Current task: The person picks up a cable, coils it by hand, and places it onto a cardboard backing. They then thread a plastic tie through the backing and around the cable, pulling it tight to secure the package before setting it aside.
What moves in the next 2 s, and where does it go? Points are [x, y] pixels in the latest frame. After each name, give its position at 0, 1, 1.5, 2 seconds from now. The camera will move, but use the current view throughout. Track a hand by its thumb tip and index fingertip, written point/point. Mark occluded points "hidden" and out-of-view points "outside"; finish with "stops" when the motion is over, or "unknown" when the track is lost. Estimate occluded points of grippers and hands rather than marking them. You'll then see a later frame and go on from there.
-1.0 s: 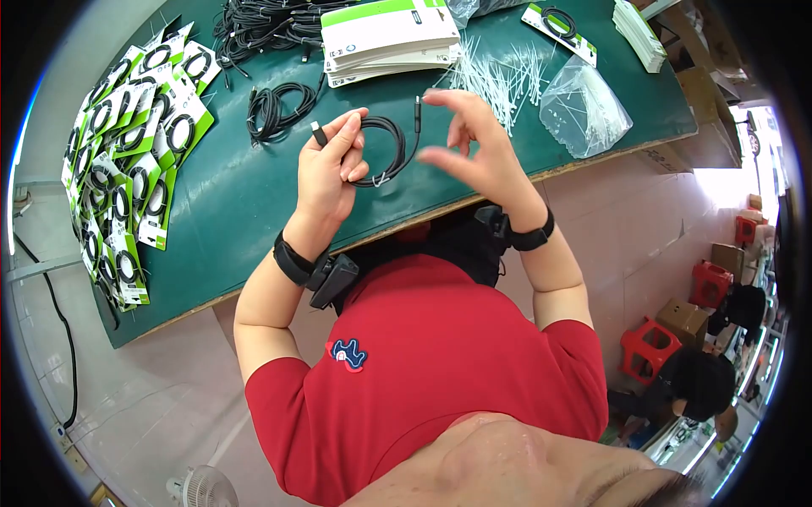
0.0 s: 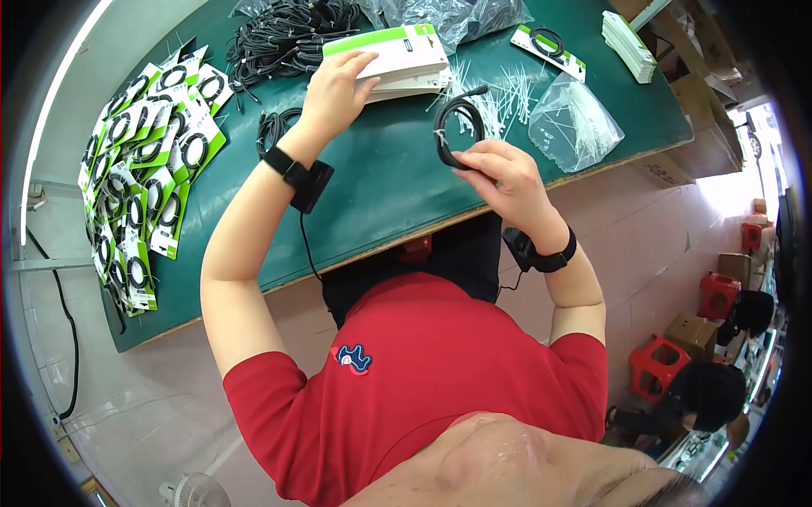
coiled black cable: [459, 132] [374, 202] [379, 209] [385, 206]
green and white cardboard backing card: [386, 51] [391, 202] [383, 213] [401, 209]
left hand: [379, 78]/[377, 55] [379, 239]/[381, 229] [380, 247]/[387, 235] [379, 245]/[393, 230]
right hand: [462, 176]/[458, 161] [396, 228]/[385, 215] [407, 231]/[400, 221] [446, 187]/[439, 180]

